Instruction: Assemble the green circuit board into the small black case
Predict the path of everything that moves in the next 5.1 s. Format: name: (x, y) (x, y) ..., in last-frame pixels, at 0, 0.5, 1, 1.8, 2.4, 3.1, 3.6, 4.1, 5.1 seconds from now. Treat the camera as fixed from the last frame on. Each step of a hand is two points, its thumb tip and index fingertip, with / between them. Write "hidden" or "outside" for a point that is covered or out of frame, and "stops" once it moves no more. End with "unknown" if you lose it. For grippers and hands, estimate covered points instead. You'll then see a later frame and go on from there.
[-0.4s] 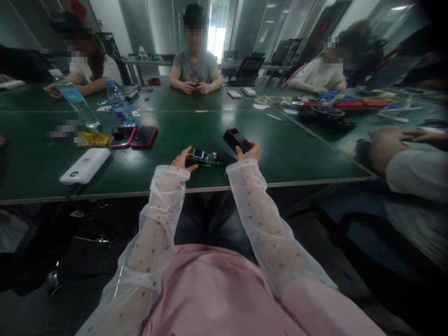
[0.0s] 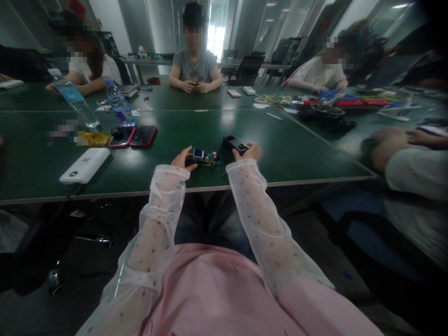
small black case: (236, 147) (235, 147) (222, 143) (204, 158) (206, 157) (205, 157) (213, 148) (220, 149) (232, 149)
right hand: (234, 152)/(245, 144) (232, 154)/(244, 145) (225, 151)/(232, 140) (214, 159)/(219, 144) (212, 165)/(214, 147) (212, 165)/(213, 149) (216, 156)/(223, 144) unknown

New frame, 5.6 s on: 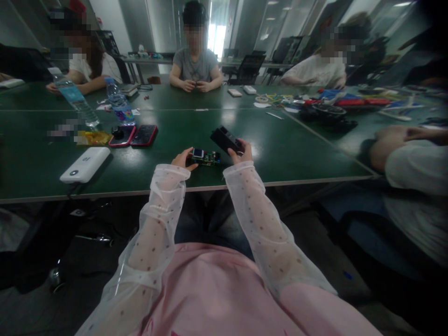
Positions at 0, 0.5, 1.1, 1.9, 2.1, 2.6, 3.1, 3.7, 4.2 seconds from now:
small black case: (227, 142) (212, 150) (206, 156) stops
right hand: (227, 150)/(236, 138) (216, 158)/(221, 144) (215, 158)/(219, 144) (212, 165)/(214, 149) stops

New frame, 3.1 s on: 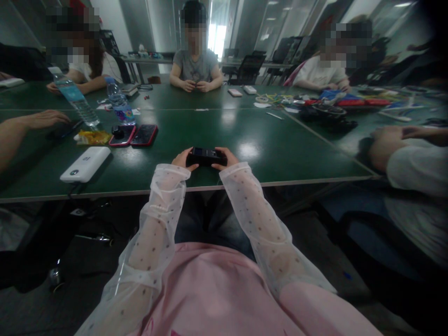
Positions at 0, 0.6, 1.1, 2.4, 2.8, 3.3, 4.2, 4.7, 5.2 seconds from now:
small black case: (206, 157) (207, 157) (206, 157) (230, 144) (229, 148) (230, 149) (224, 141) (207, 139) (208, 137)
left hand: (197, 166)/(192, 148) (197, 166)/(192, 148) (197, 166)/(192, 148) (197, 166)/(192, 147) (196, 166)/(193, 147) (196, 165)/(193, 148) (198, 160)/(199, 144) (196, 150)/(190, 132) (198, 140)/(194, 133)
right hand: (213, 166)/(214, 149) (213, 165)/(214, 149) (212, 165)/(214, 150) (228, 153)/(239, 145) (226, 155)/(239, 147) (227, 156)/(238, 147) (226, 148)/(232, 138) (214, 142)/(214, 131) (213, 144)/(214, 133)

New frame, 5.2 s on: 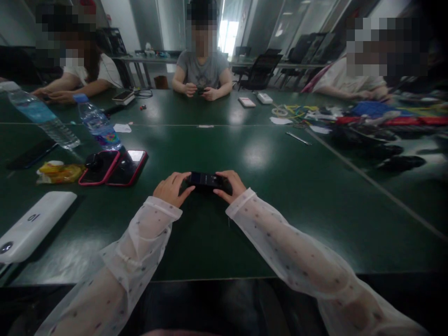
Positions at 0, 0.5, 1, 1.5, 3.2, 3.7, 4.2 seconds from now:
small black case: (207, 181) (206, 181) (206, 174) stops
left hand: (193, 187)/(189, 174) (201, 190)/(193, 168) (192, 163)/(196, 166) stops
right hand: (215, 190)/(216, 175) (216, 187)/(216, 172) (214, 179)/(213, 165) (214, 181)/(214, 167) unknown

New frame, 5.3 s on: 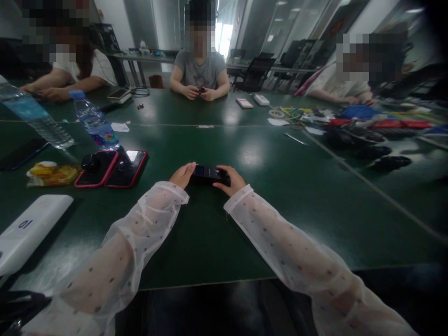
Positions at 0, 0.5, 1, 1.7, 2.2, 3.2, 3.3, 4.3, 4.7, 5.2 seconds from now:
small black case: (211, 175) (227, 157) (233, 163) (232, 165) (231, 165) (209, 173) stops
left hand: (195, 162)/(199, 168) (193, 161)/(199, 167) (195, 165)/(200, 168) (196, 165)/(199, 168) (194, 164)/(199, 169) (190, 172)/(197, 162) (189, 173)/(198, 162) (192, 163)/(198, 164) stops
right hand: (215, 184)/(216, 167) (228, 170)/(237, 157) (234, 169)/(243, 160) (232, 170)/(241, 160) (232, 171)/(240, 160) (214, 182)/(216, 167) (214, 183)/(216, 168) (214, 184)/(215, 168) (213, 184)/(216, 166) (213, 185)/(217, 163)

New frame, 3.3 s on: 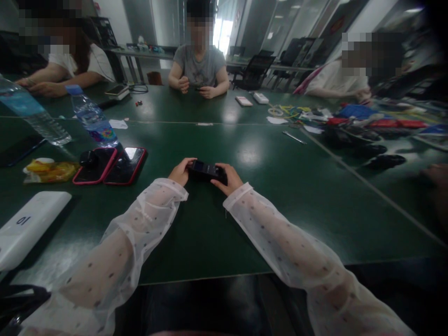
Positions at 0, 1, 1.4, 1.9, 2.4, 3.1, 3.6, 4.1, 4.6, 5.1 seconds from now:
small black case: (207, 171) (209, 172) (208, 172) (209, 172) (208, 172) (209, 172) (209, 171) (209, 172) (209, 172) (229, 154)
left hand: (188, 171)/(197, 159) (192, 160)/(197, 162) stops
right hand: (213, 180)/(215, 165) (213, 182)/(214, 166) (213, 182)/(215, 163) (213, 182)/(217, 160) (213, 181)/(216, 161) (213, 181)/(215, 162) (213, 182)/(215, 162) (213, 181)/(215, 163) (213, 181)/(216, 165) (229, 166)/(239, 152)

